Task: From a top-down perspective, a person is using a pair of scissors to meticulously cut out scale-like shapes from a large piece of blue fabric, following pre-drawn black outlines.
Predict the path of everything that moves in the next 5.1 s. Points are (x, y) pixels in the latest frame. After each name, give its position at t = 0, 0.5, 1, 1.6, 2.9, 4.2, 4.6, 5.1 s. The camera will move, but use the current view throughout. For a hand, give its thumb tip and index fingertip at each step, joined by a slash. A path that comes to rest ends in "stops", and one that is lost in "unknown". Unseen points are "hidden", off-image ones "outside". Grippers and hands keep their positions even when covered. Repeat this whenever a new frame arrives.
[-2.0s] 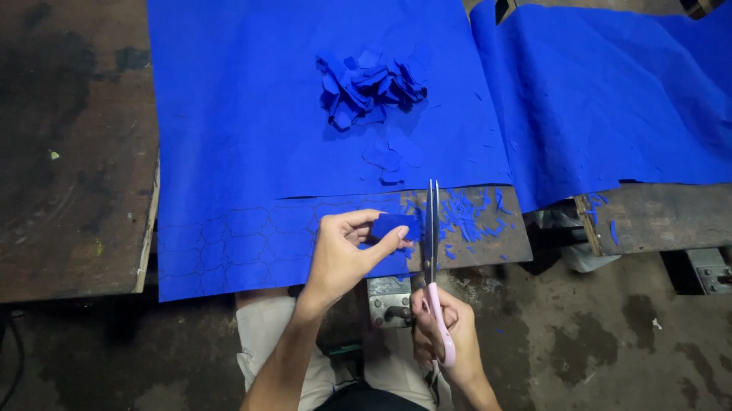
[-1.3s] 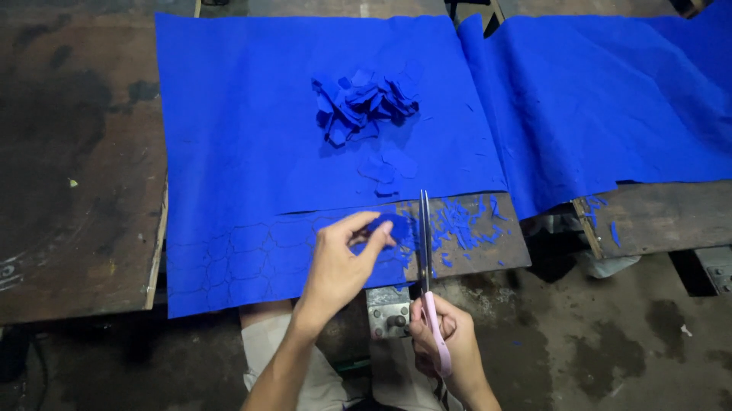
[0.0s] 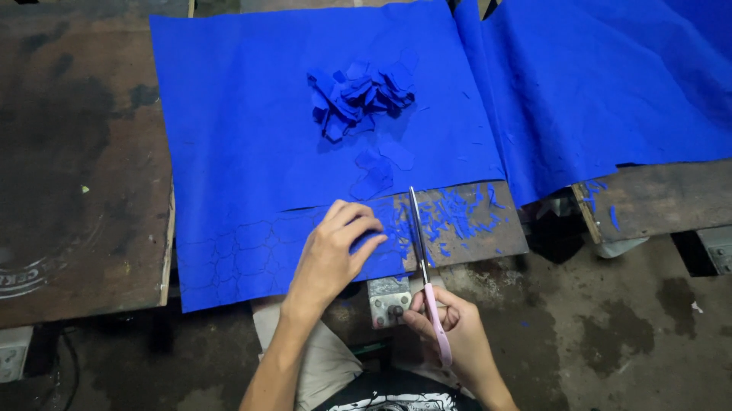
pink-handled scissors: (426, 281) (430, 282) (434, 298) (423, 349) (405, 360) (399, 342) stops
large blue fabric sheet: (329, 156) (329, 156) (329, 156) (326, 164) (332, 162) (320, 167) stops
left hand: (387, 238)/(380, 232) (382, 209)/(385, 192) (381, 293)/(377, 251) (367, 283)/(368, 271) (364, 270)/(365, 272) stops
right hand: (401, 313)/(417, 317) (405, 315)/(420, 319) (412, 332)/(424, 347) (392, 397)/(414, 399) (384, 397)/outside (379, 377)/(390, 388) (374, 375)/(390, 399) (378, 373)/(390, 391)

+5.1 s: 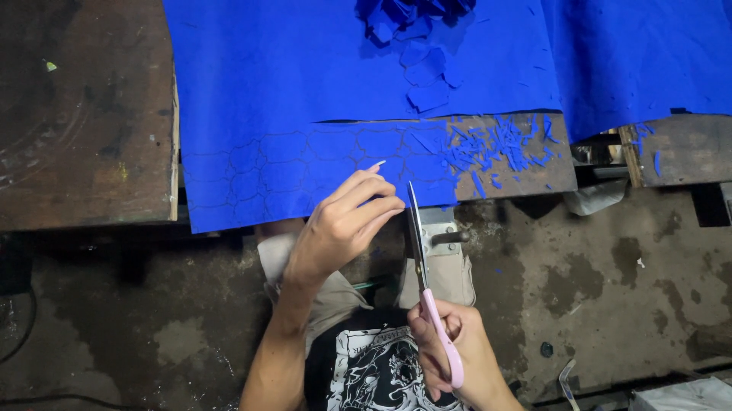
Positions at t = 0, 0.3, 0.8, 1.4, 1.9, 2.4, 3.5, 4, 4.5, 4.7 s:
pink-handled scissors: (424, 283) (423, 278) (421, 279) (420, 271) (420, 271) (418, 263) (412, 260) stops
left hand: (399, 208)/(401, 207) (400, 209)/(401, 210) (401, 210)/(402, 212) (398, 214)/(400, 217) (398, 216)/(398, 219) stops
right hand: (406, 317)/(415, 336) (404, 307)/(420, 334) (399, 310)/(415, 336) (401, 298)/(416, 328) (402, 300)/(415, 329) (399, 291)/(422, 320) (392, 288)/(415, 313) (392, 281)/(418, 310) (390, 283)/(418, 315) (389, 282)/(415, 308)

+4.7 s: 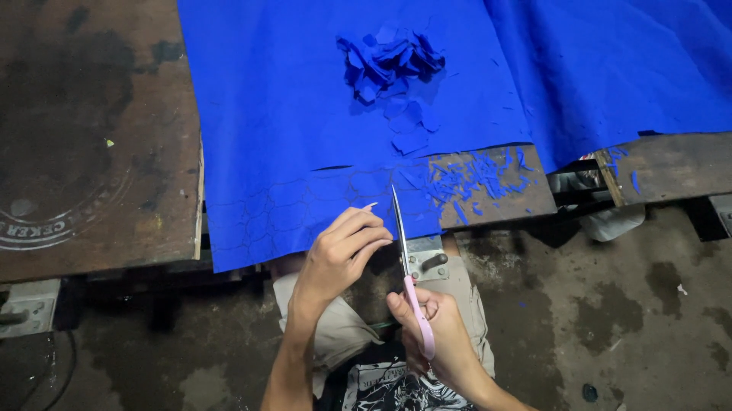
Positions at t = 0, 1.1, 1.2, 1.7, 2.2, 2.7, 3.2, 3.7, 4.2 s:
pink-handled scissors: (407, 273) (408, 262) (407, 262) (410, 257) (411, 256) (409, 255) (411, 254) (435, 268) (484, 258)
left hand: (386, 237)/(389, 240) (387, 240)/(389, 244) (386, 240)/(388, 243) (387, 240)/(388, 243) (388, 242)/(388, 244) (388, 242)/(388, 244) (388, 239)/(388, 242) (390, 237)/(388, 237) (384, 229)/(385, 212)
right hand: (386, 294)/(414, 319) (388, 284)/(415, 309) (386, 285)/(409, 307) (391, 276)/(409, 303) (394, 275)/(407, 304) (392, 276)/(412, 303) (395, 274)/(415, 299) (431, 291)/(425, 323) (481, 296)/(474, 309)

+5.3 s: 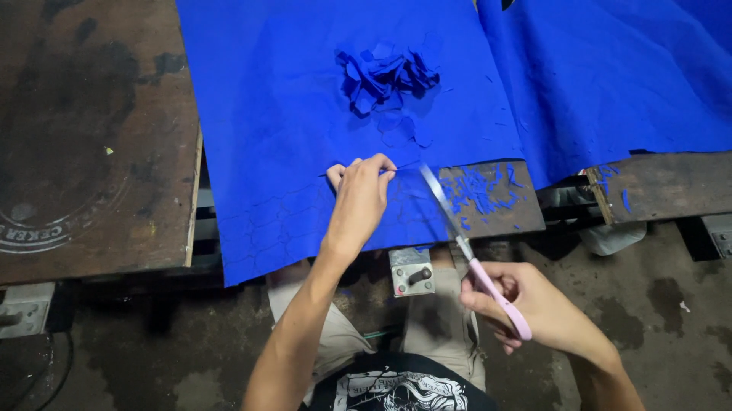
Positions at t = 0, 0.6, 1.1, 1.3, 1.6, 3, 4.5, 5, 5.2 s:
pink-handled scissors: (469, 255) (443, 248) (442, 252) (441, 251) (447, 254) (444, 255) (426, 226) stops
left hand: (391, 173)/(396, 178) (389, 168)/(395, 168) (393, 165)/(399, 164) (396, 170)/(400, 168) (394, 176)/(402, 163) (393, 189)/(401, 174) (387, 174)/(371, 139) stops
right hand: (456, 298)/(471, 308) (439, 273)/(439, 292) (434, 290)/(450, 298) (433, 282)/(452, 297) (438, 285)/(451, 299) (440, 283)/(446, 296) (421, 251)/(438, 273) (420, 247)/(439, 271) (422, 244)/(436, 265)

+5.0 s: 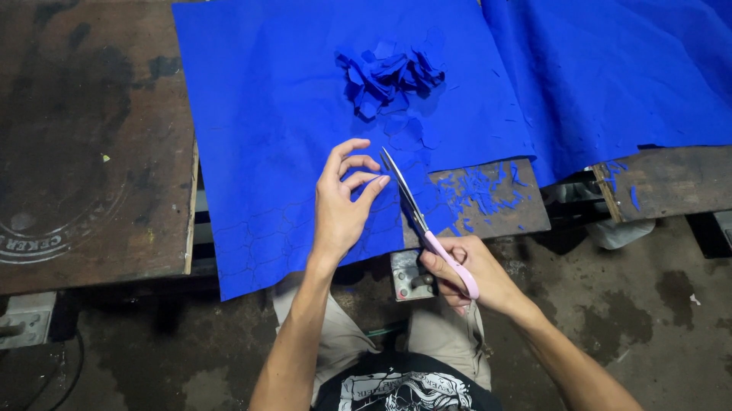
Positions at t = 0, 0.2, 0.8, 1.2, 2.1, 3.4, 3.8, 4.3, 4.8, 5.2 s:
pink-handled scissors: (426, 229) (430, 226) (479, 230) (478, 233) (490, 199) (499, 182) (497, 184) (465, 183) (432, 179) (427, 181)
outlined blue fabric strip: (431, 202) (431, 202) (431, 202) (429, 205) (437, 195) (452, 184) stops
left hand: (385, 178)/(366, 142) (385, 180)/(367, 143) (387, 177)/(390, 162) (399, 185)/(400, 155) (416, 175)/(406, 165) (407, 167)/(414, 157) (365, 185)/(372, 171) (368, 194)/(371, 194) (370, 196)/(367, 196) (368, 193)/(372, 192)
right hand: (420, 253)/(440, 276) (422, 249)/(436, 270) (454, 270)/(467, 268) (446, 268)/(474, 279) (457, 232)/(470, 226) (470, 214)/(474, 213) (476, 217)/(489, 209) (463, 240)/(476, 199) (467, 220)/(449, 185) (473, 219)/(455, 188)

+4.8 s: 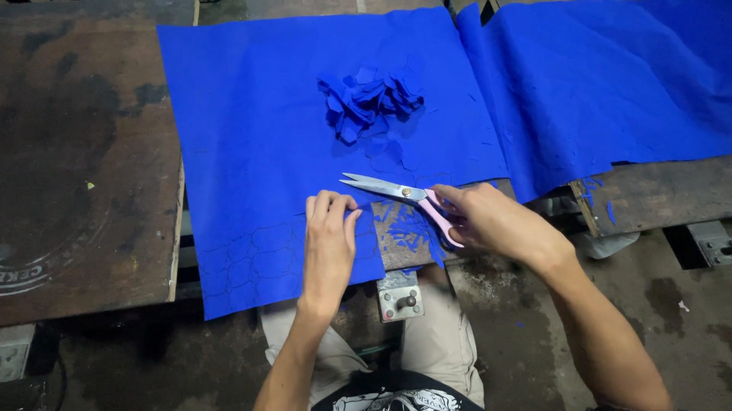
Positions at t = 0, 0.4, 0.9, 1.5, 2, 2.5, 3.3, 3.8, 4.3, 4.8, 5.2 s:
pink-handled scissors: (416, 195) (411, 197) (433, 190) stops
large blue fabric sheet: (334, 160) (332, 159) (334, 160) (339, 155) (366, 150) (385, 148) (393, 144) (399, 145) (404, 144) (408, 144) (409, 140)
left hand: (359, 212)/(356, 212) (357, 209)/(361, 208) (356, 206)/(361, 208) (362, 203)/(368, 207) (384, 200)/(391, 202) (400, 196)/(405, 198) (410, 184)/(415, 185) (416, 186)/(420, 187) (422, 183)/(428, 185) (429, 185)/(433, 186) (418, 186)/(425, 173)
right hand: (454, 233)/(436, 199) (459, 232)/(441, 202) (475, 138)/(477, 140) (492, 132)/(507, 141) (514, 130)/(528, 135) (533, 134)/(546, 139) (543, 130)/(556, 133) (549, 132)/(563, 135) (554, 128)/(568, 130) (557, 127)/(573, 130) (558, 128)/(579, 125)

